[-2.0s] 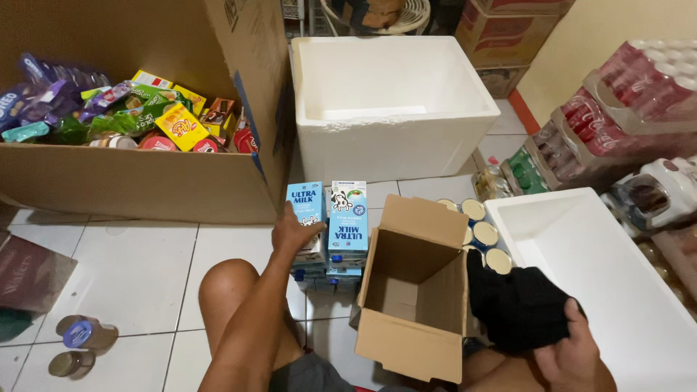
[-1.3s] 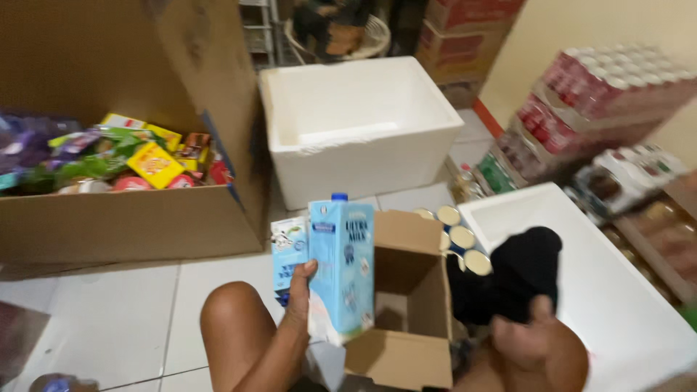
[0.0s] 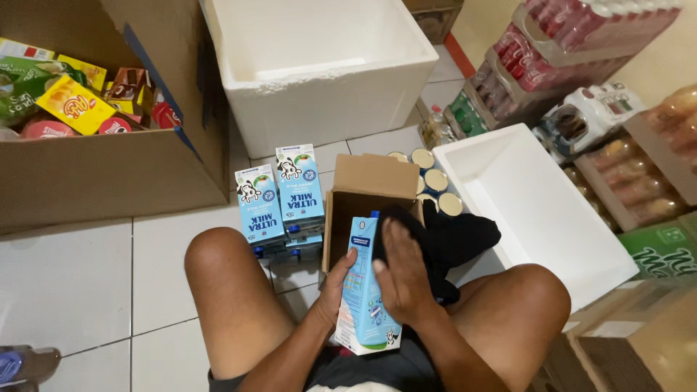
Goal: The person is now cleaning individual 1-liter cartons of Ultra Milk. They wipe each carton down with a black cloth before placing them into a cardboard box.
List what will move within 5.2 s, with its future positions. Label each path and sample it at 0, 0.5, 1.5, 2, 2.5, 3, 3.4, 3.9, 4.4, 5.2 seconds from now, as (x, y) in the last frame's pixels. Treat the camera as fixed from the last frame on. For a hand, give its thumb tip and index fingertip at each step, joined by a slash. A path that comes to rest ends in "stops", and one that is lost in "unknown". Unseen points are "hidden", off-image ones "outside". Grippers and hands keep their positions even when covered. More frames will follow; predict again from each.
blue Ultra Milk carton: (368, 284) (374, 280) (374, 288) (363, 272) (381, 284) (376, 291) (344, 268) (369, 292) (364, 286) (380, 316)
black cloth: (441, 245) (428, 263) (448, 247) (440, 256) (449, 245) (445, 250) (439, 251) (444, 248) (445, 255) (444, 244)
left hand: (356, 258)/(375, 265) (348, 250)/(377, 252) (349, 256)/(373, 263) (331, 245)/(364, 246) (355, 255)/(380, 266) (366, 274)/(365, 271) (328, 255)/(342, 251) (359, 272)/(378, 274) (351, 266)/(369, 267) (393, 316)/(388, 289)
right hand: (380, 270)/(390, 232) (370, 363)/(358, 331) (413, 294)/(405, 264) (402, 345)/(403, 305) (407, 284)/(406, 254) (403, 295)/(403, 264) (407, 346)/(400, 310) (404, 286)/(408, 251) (402, 333)/(402, 297) (403, 300)/(401, 278)

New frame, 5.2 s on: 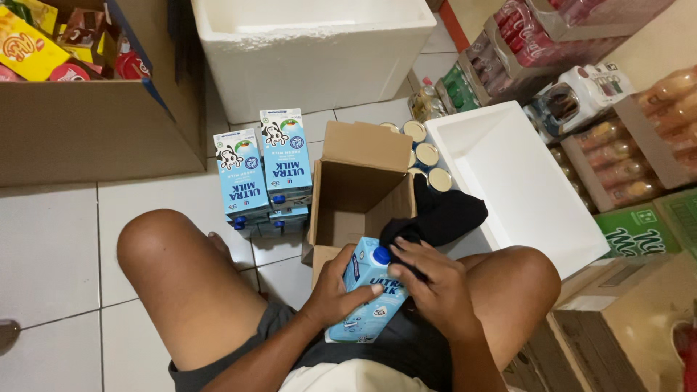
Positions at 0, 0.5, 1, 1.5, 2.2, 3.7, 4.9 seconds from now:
blue Ultra Milk carton: (368, 292) (361, 274) (330, 229) (372, 243) (329, 191) (353, 240) (305, 187)
black cloth: (438, 220) (445, 215) (441, 225) (459, 228) (433, 224) (432, 217) (405, 222)
left hand: (382, 292)/(377, 264) (373, 268)/(369, 242) (300, 202)/(322, 200) (348, 214)/(343, 217) (316, 185)/(328, 182) (352, 224)/(367, 240) (290, 183)/(312, 183)
right hand: (393, 276)/(392, 254) (394, 244)/(386, 225) (378, 258)/(371, 232) (398, 230)/(393, 207) (358, 261)/(353, 225) (379, 206)/(386, 184) (330, 254)/(345, 218)

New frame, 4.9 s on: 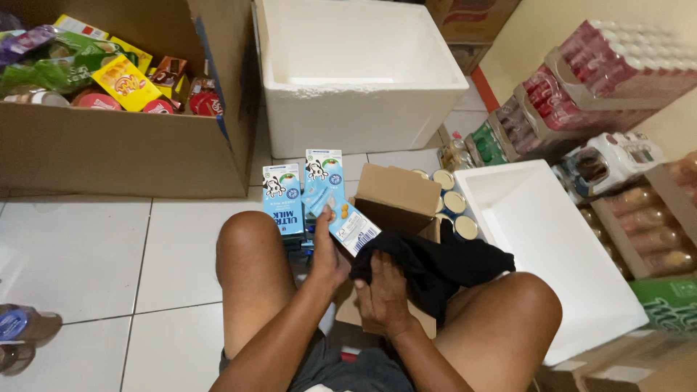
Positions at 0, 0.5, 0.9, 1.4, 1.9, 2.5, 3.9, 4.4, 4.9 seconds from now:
blue Ultra Milk carton: (343, 221) (343, 223) (369, 239) (369, 224) (357, 205) (328, 190) stops
black cloth: (433, 265) (457, 265) (451, 270) (451, 269) (454, 266) (435, 245) (434, 226) (434, 222) (424, 214)
left hand: (331, 215)/(350, 218) (335, 215)/(340, 211) (371, 236)/(353, 200) (357, 226)/(347, 194) (351, 205)/(343, 174) (330, 192)/(325, 169) (333, 186)/(324, 164) (332, 187)/(324, 163) (327, 189)/(319, 170)
right hand: (360, 287)/(376, 254) (410, 271)/(419, 243) (391, 262)/(372, 257) (397, 277)/(378, 258) (368, 230)/(362, 209) (348, 212)/(347, 191) (356, 192)/(333, 193) (345, 206)/(342, 188) (325, 182)/(325, 181)

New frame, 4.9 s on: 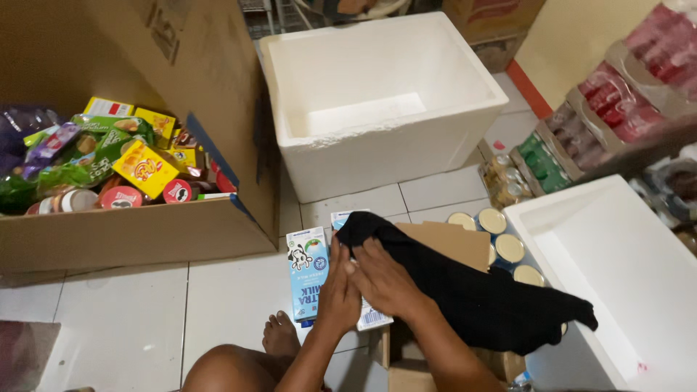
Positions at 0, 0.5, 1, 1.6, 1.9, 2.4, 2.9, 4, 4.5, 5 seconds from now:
black cloth: (474, 298) (478, 308) (484, 308) (477, 315) (484, 317) (471, 324) (487, 318) (485, 315) stops
left hand: (353, 274)/(342, 246) (359, 278)/(361, 247) (352, 274)/(341, 241) (354, 274)/(345, 242) (354, 272)/(345, 241) (349, 272)/(344, 241) (384, 277)/(341, 238) (353, 275)/(343, 243) (349, 272)/(342, 245) (345, 270)/(335, 243)
right hand: (349, 272)/(350, 260) (376, 323)/(373, 294) (361, 268)/(354, 237) (377, 320)/(371, 284) (372, 313)/(371, 277) (382, 339)/(373, 308) (392, 332)/(390, 299) (371, 299)/(372, 263) (362, 275)/(361, 242) (364, 291)/(355, 258)

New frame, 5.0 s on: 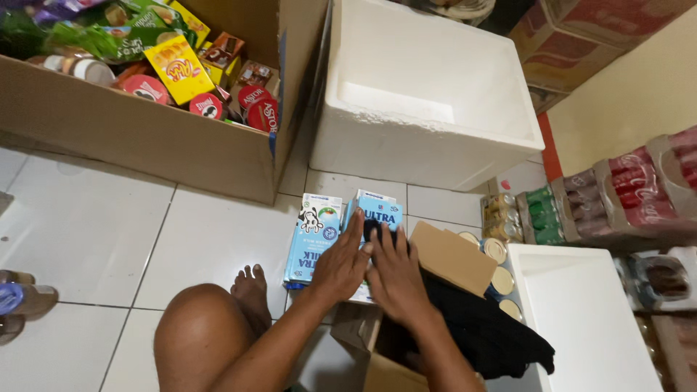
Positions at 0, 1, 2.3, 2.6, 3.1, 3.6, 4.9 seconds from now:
black cloth: (485, 329) (483, 329) (484, 337) (489, 341) (489, 333) (484, 344) (488, 330)
left hand: (370, 248)/(363, 218) (371, 251)/(365, 219) (363, 248)/(363, 221) (362, 249)/(363, 220) (354, 245)/(355, 217) (361, 245)/(360, 219) (380, 240)/(376, 214)
right hand: (372, 274)/(373, 239) (379, 236)/(388, 207) (390, 257)/(397, 242) (392, 250)/(395, 244) (388, 251)/(389, 241) (375, 297)/(383, 274) (385, 216)/(390, 184)

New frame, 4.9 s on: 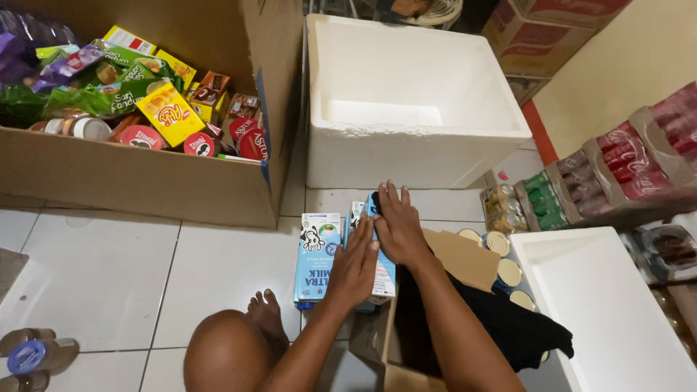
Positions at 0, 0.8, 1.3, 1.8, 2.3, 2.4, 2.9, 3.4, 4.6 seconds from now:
left hand: (377, 247)/(371, 223) (374, 252)/(371, 227) (360, 252)/(348, 224) (379, 259)/(374, 230) (369, 255)/(369, 226) (368, 253)/(367, 226) (388, 254)/(368, 225) (394, 260)/(359, 212) (341, 233)/(345, 218)
right hand: (381, 224)/(381, 192) (382, 267)/(385, 233) (367, 263)/(357, 230) (390, 292)/(396, 251) (402, 218)/(384, 231) (398, 235)/(382, 242) (385, 317)/(394, 278) (444, 279)/(440, 263) (354, 261)/(354, 234)

